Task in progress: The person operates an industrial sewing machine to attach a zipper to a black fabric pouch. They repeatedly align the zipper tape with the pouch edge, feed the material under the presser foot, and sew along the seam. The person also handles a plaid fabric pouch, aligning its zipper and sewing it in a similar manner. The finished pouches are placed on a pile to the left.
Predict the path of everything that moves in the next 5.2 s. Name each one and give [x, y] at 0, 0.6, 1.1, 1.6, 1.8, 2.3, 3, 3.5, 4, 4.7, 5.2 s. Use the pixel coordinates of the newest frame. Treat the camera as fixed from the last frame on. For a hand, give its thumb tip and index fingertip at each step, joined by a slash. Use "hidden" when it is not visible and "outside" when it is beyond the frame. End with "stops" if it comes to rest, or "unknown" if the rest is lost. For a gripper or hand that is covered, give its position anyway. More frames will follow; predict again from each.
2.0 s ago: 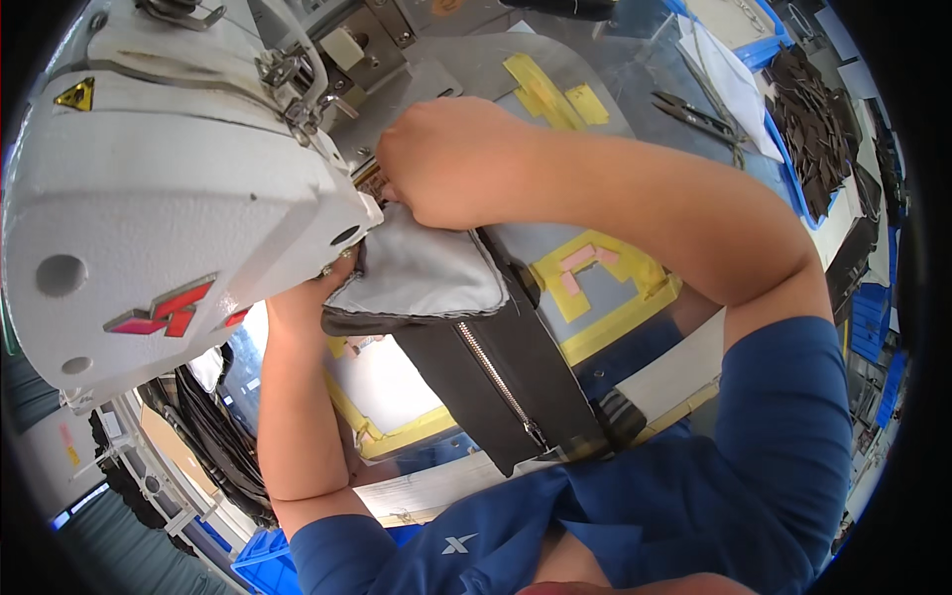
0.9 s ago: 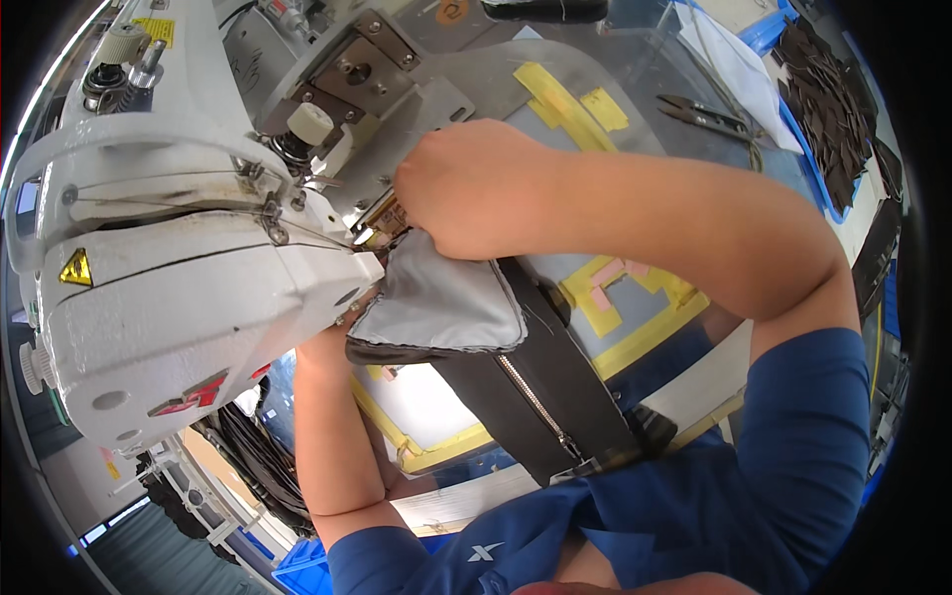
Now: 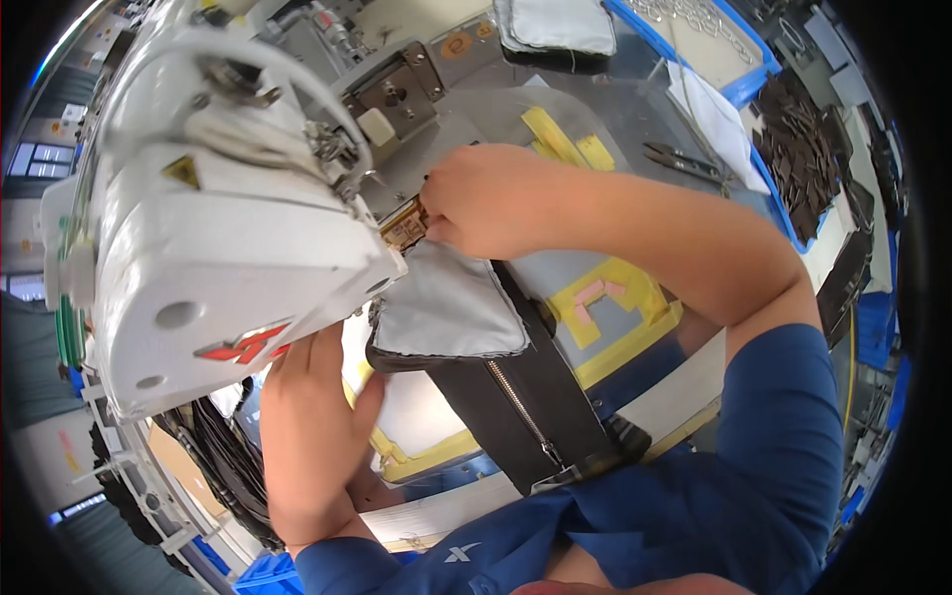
black zippered pouch panel with plaid lining: [485, 364] [501, 371] [510, 381] [508, 384] [504, 388] [505, 385] [508, 376] [537, 346] [347, 469] [617, 552] [331, 498]
left hand: [372, 372]/[341, 328] [478, 376]/[468, 307] [453, 375]/[451, 319] [465, 378]/[456, 323] [466, 378]/[454, 321] [476, 385]/[465, 320] [480, 374]/[492, 326] [457, 339]/[468, 329] [178, 508]/[178, 501] outside [165, 568]/[89, 474]
right hand: [440, 232]/[459, 222] [448, 221]/[450, 208] [466, 229]/[443, 216] [448, 234]/[434, 214] [444, 235]/[429, 213] [452, 228]/[437, 213] [448, 224]/[467, 208] [491, 214]/[509, 198] [536, 446]/[537, 413] [628, 486]/[543, 395] [558, 519]/[498, 486]

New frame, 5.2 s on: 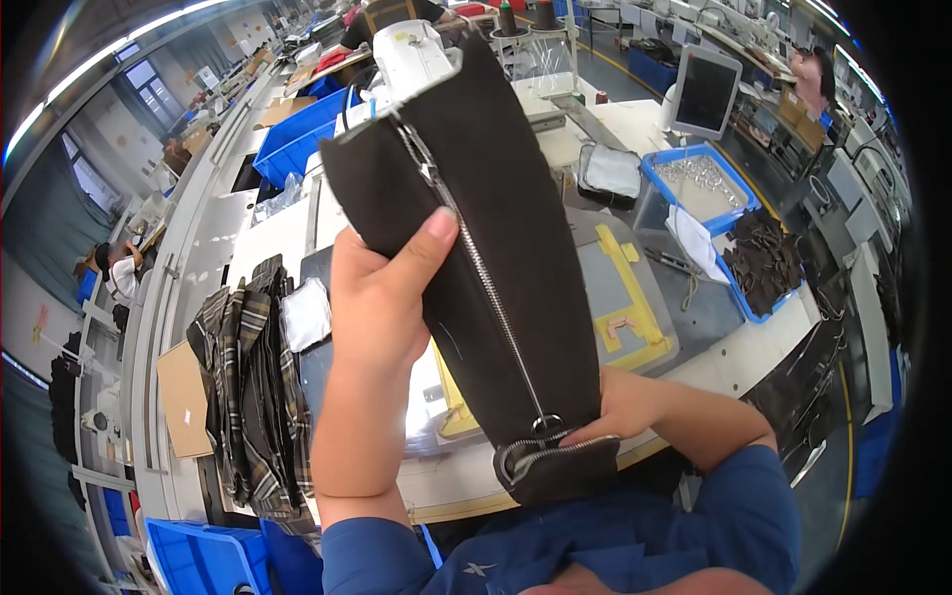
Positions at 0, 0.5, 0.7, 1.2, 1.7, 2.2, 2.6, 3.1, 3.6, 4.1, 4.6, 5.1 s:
black zippered pouch panel with plaid lining: [483, 283] [517, 351] [533, 365] [539, 351] [554, 340] [554, 343] [557, 346] [549, 346] [536, 359] [531, 372] [541, 379] [534, 372]
left hand: [441, 218]/[445, 178] [497, 296]/[493, 272] [517, 318]/[513, 293] [526, 352]/[517, 319] [533, 380]/[540, 353] [523, 391]/[548, 390] [512, 400]/[542, 398] [526, 391]/[535, 397] [511, 374]/[515, 379] [527, 398]/[536, 412] [522, 388]/[526, 378] [512, 410]/[493, 386]
right hand: [561, 450]/[525, 409] [547, 388]/[532, 356] [521, 298]/[510, 284] [550, 346]/[532, 314] [549, 344]/[540, 323] [544, 359]/[536, 340] [549, 367]/[530, 327] [532, 354]/[531, 332] [559, 345]/[538, 306] [559, 361]/[555, 352] [561, 371]/[547, 353] [561, 386]/[554, 373]

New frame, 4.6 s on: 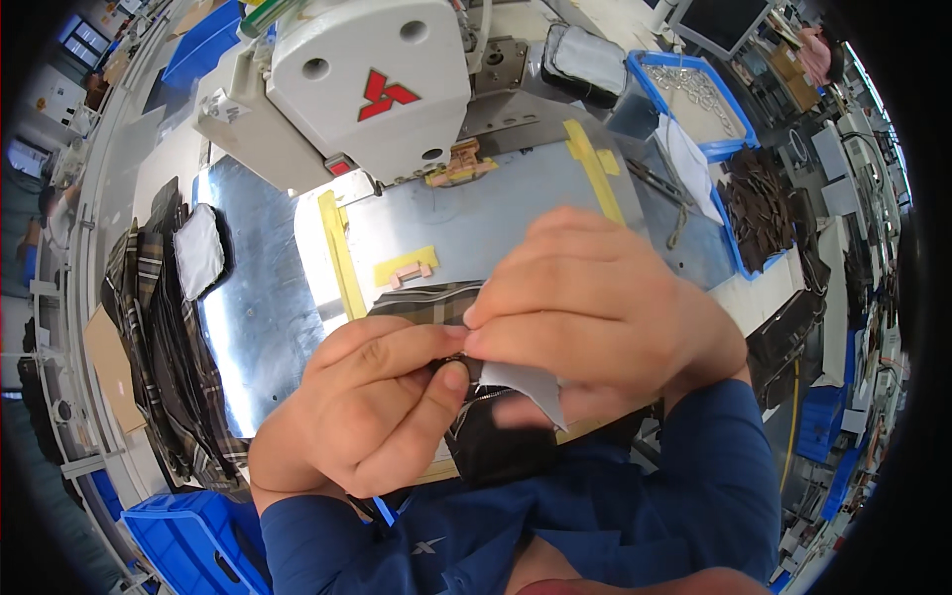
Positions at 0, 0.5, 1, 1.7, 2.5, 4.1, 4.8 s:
black zippered pouch panel with plaid lining: [483, 379] [471, 375] [471, 378] [468, 377] [494, 390] [477, 360] [494, 334]
left hand: [453, 384]/[459, 380] [435, 439]/[402, 408] [427, 424]/[403, 424] [424, 382]/[449, 373] [453, 438]/[463, 351] [469, 275]/[456, 250] [479, 292]/[439, 214]
right hand: [516, 367]/[494, 342] [514, 392]/[505, 375] [516, 396]/[511, 378] [513, 406]/[504, 382] [508, 368]/[494, 351] [480, 262]/[480, 221] [477, 210]/[501, 207]

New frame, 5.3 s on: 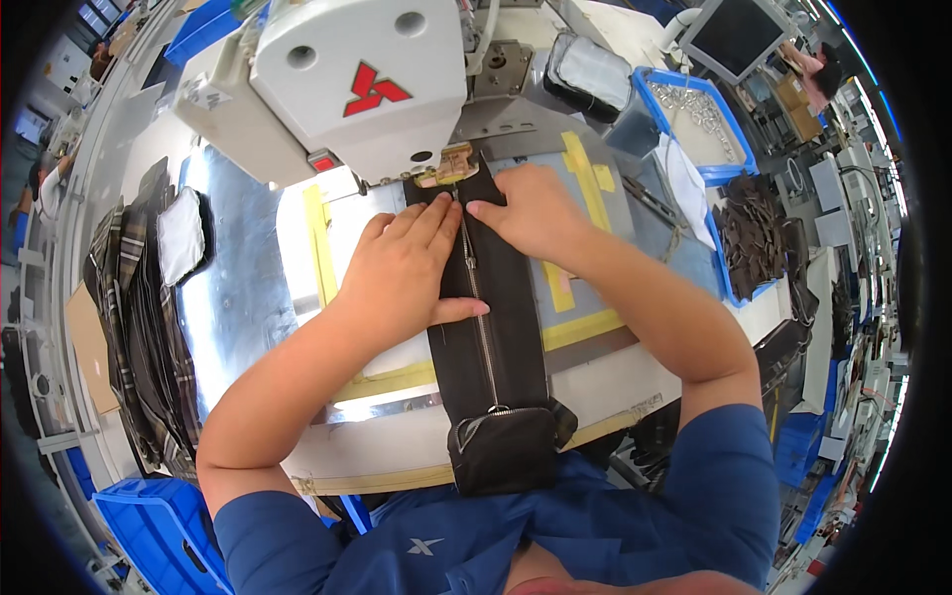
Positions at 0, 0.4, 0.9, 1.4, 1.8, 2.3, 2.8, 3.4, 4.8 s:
black zippered pouch panel with plaid lining: [485, 327] [482, 309] [485, 312] [486, 311] [486, 310] [485, 306] [477, 323] [487, 319] [485, 313]
small dark brown fabric tab: hidden hidden hidden hidden hidden hidden hidden [742, 211] [462, 203]
left hand: [475, 308]/[450, 207] [477, 316]/[455, 211] [479, 322]/[452, 214] [477, 322]/[460, 209] [481, 324]/[460, 211] [467, 326]/[448, 214] [461, 313]/[451, 209] [479, 315]/[467, 222] [486, 320]/[492, 262]
right hand: [475, 208]/[501, 210] [479, 259]/[484, 204] [473, 289]/[473, 227] [471, 293]/[473, 233] [475, 294]/[470, 231] [502, 270]/[502, 218] [728, 248]/[737, 235] [743, 208]/[749, 203] [482, 230]/[473, 212]

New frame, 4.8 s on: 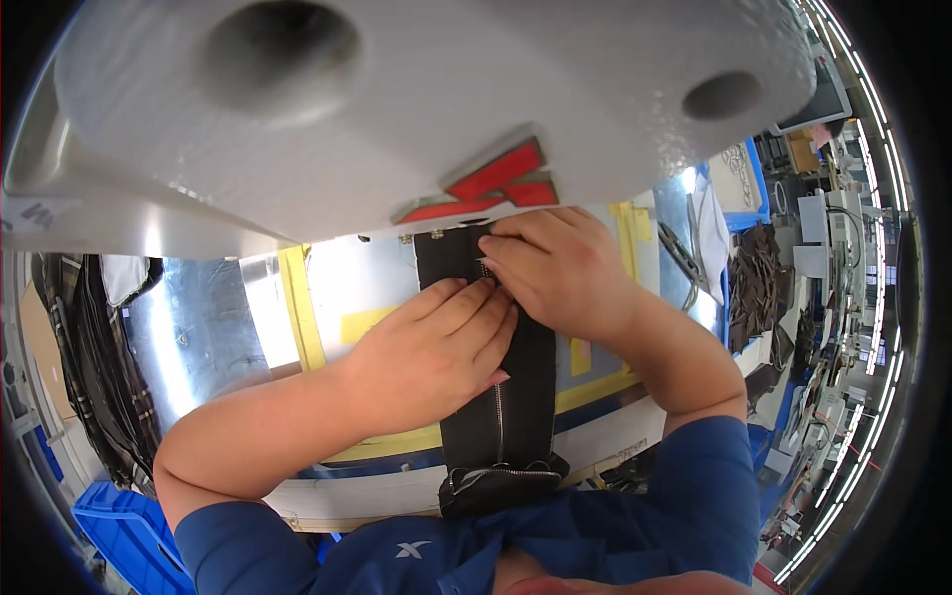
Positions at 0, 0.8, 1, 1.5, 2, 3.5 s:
black zippered pouch panel with plaid lining: [498, 372] [497, 371] [497, 369] [494, 366] [482, 367] [462, 376]
small dark brown fabric tab: [482, 234] [464, 235] [471, 233] [472, 227] [462, 226] hidden
left hand: [495, 373]/[511, 312] [477, 347]/[474, 259] [470, 346]/[471, 257] [459, 346]/[468, 259] [460, 332]/[456, 245] [446, 339]/[428, 256]
right hand: [503, 270]/[495, 248] [502, 274]/[495, 254] [504, 282]/[498, 262] [506, 282]/[494, 259] [503, 276]/[492, 257] [471, 291]/[459, 251]

